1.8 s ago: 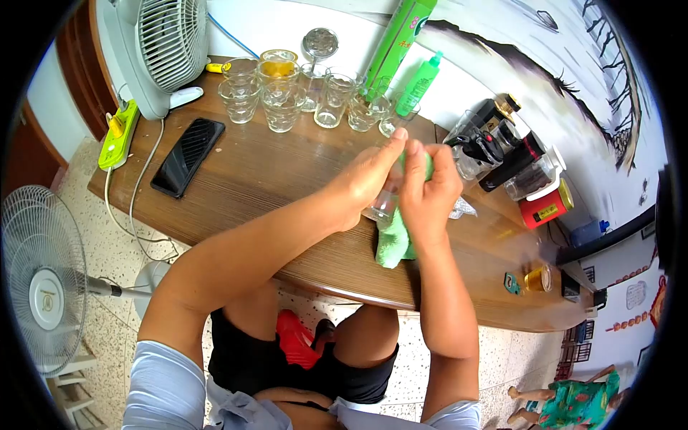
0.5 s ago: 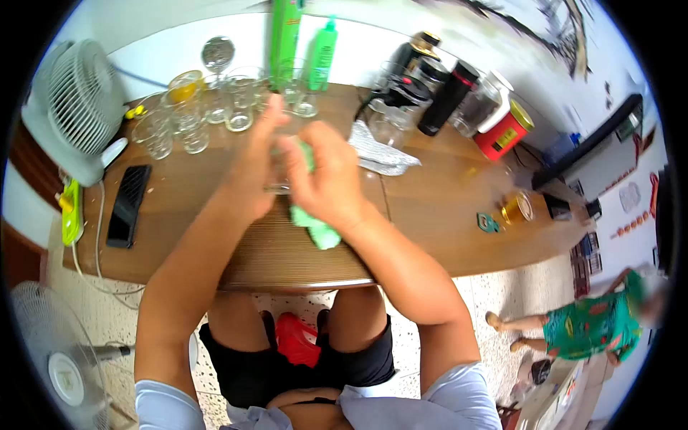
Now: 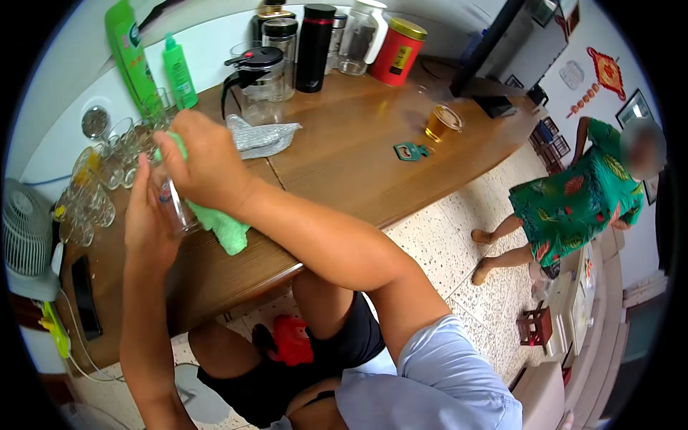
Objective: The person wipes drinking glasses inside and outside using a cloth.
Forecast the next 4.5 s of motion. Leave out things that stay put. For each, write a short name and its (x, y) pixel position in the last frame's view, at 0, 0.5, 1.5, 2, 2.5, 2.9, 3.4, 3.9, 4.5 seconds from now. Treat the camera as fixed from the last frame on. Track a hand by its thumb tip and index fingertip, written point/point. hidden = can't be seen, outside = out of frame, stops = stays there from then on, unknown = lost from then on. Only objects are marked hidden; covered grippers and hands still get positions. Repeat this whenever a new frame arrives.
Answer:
clear drinking glass: (174, 200) (167, 204) (149, 206) (179, 204) (175, 212) (152, 206) (176, 214) (177, 204) (140, 182)
green cloth: (216, 218) (217, 222) (207, 230) (215, 215) (209, 221) (184, 237) (205, 221) (197, 228) (178, 253)
left hand: (146, 160)/(175, 152) (144, 164)/(169, 158) (124, 158)/(153, 155) (148, 159)/(185, 153) (137, 158)/(183, 164) (108, 157)/(147, 164) (130, 158)/(178, 161) (131, 155)/(175, 157) (109, 158)/(142, 163)
right hand: (162, 142)/(175, 138) (156, 147)/(170, 143) (137, 202)/(148, 191) (160, 145)/(177, 141) (152, 153)/(167, 151) (136, 205)/(148, 194) (154, 144)/(174, 150) (148, 151)/(166, 156) (134, 209)/(148, 202)

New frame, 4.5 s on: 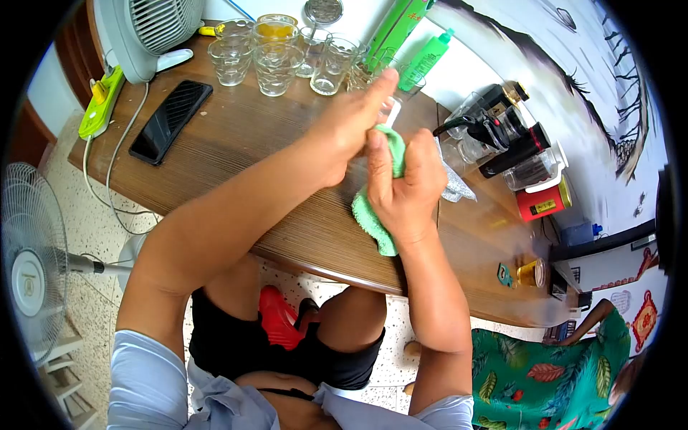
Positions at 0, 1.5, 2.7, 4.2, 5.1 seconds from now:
clear drinking glass: (383, 118) (375, 157) (384, 148) (363, 123) (390, 166)
green cloth: (373, 210) (395, 209) (409, 209) (406, 224) (420, 214)
left hand: (391, 72)/(394, 106) (402, 92)/(411, 120) (407, 81)/(415, 118) (385, 73)/(391, 107) (411, 108)/(419, 145)
right hand: (372, 135)/(392, 147) (404, 122)/(417, 132) (418, 129)/(431, 133) (388, 142)/(401, 145) (449, 123)/(456, 135)

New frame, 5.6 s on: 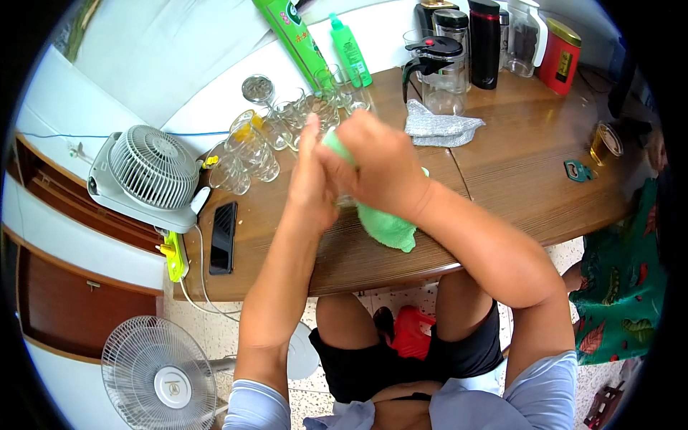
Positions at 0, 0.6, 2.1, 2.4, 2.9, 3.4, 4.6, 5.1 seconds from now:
clear drinking glass: (339, 172) (319, 146) (344, 164) (338, 163) (358, 163) (353, 166) (339, 165) (316, 151)
green cloth: (382, 217) (367, 224) (377, 206) (380, 200) (391, 191) (386, 191) (384, 211) (371, 204)
left hand: (309, 118)/(356, 133) (284, 115)/(326, 117) (323, 122)/(358, 127) (305, 119)/(336, 123) (320, 126)/(358, 127) (329, 119)/(382, 131) (311, 119)/(367, 127) (276, 122)/(334, 116)
right hand: (330, 152)/(344, 145) (315, 177)/(324, 152) (340, 123)/(359, 116) (340, 126)/(356, 122) (361, 100)/(376, 99) (358, 98)/(378, 99) (339, 125)/(352, 120) (334, 136)/(337, 111)

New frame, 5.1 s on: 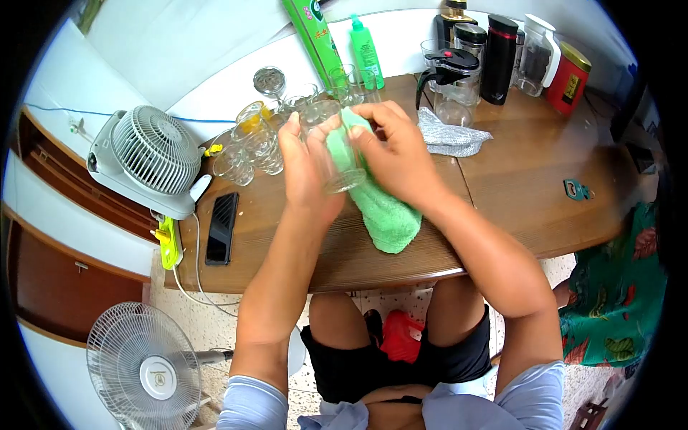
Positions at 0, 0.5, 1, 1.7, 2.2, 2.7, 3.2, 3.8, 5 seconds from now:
clear drinking glass: (332, 147) (375, 130) (405, 97) (394, 120) (375, 141) (386, 138) (390, 125) (357, 136) (307, 130)
green cloth: (382, 204) (374, 191) (399, 187) (397, 203) (371, 199) (371, 214) (390, 204) (367, 200) (368, 184)
left hand: (295, 114)/(352, 115) (348, 119)/(362, 118) (397, 148)/(381, 114) (383, 140)/(396, 151) (352, 128)/(360, 122) (368, 130)/(352, 95) (363, 134)/(386, 139) (314, 117)/(347, 116) (294, 102)/(316, 113)
right hand: (352, 134)/(356, 110) (356, 142)/(376, 91) (394, 83)/(409, 77) (378, 97)/(394, 77) (364, 108)/(370, 98) (377, 104)/(377, 107) (373, 105)/(387, 97) (334, 141)/(356, 110) (354, 129)/(355, 124)

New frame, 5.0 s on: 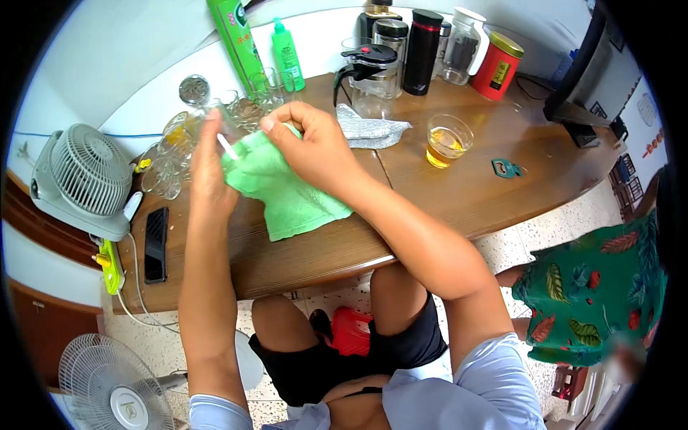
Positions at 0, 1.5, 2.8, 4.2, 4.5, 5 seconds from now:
clear drinking glass: (224, 138) (256, 142) (250, 150) (271, 143) (237, 138) (278, 141)
green cloth: (283, 185) (291, 220) (290, 207) (293, 212) (262, 214) (300, 194)
left hand: (210, 111)/(232, 120) (233, 122)/(271, 120) (218, 126)/(238, 120) (255, 128)/(253, 121) (202, 126)/(224, 122) (247, 129)/(275, 120)
right hand: (265, 132)/(267, 127) (255, 144)/(270, 123) (259, 137)/(254, 127) (277, 109)/(275, 107) (231, 187)/(252, 124) (287, 101)/(286, 97)

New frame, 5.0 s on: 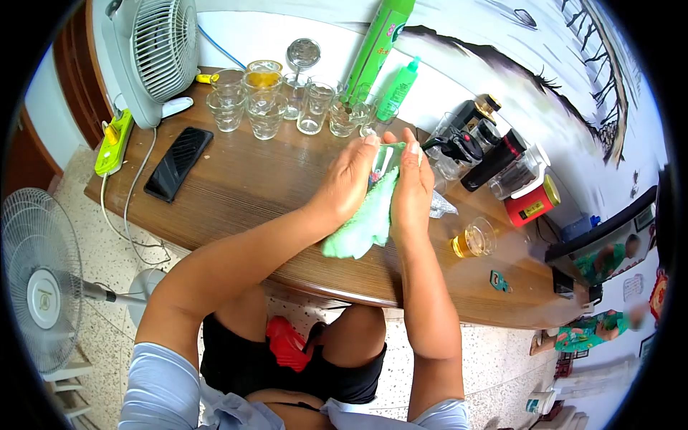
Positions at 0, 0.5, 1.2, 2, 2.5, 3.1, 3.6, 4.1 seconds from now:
clear drinking glass: (382, 164) (346, 144) (344, 143) (387, 142) (334, 133) (377, 152) (360, 142) (355, 139)
green cloth: (365, 215) (329, 219) (331, 218) (374, 213) (344, 205) (375, 209) (348, 196) (350, 206)
left hand: (372, 138)/(384, 144) (338, 107)/(352, 121) (330, 99)/(347, 107) (390, 145)/(381, 124) (331, 103)/(341, 108) (368, 142)/(381, 144) (359, 115)/(363, 132) (348, 109)/(352, 126)
right hand: (417, 144)/(402, 133) (353, 161)/(369, 143) (360, 161)/(361, 142) (415, 143)/(408, 131) (357, 155)/(375, 130) (411, 136)/(400, 122) (379, 154)/(385, 135) (363, 156)/(381, 137)

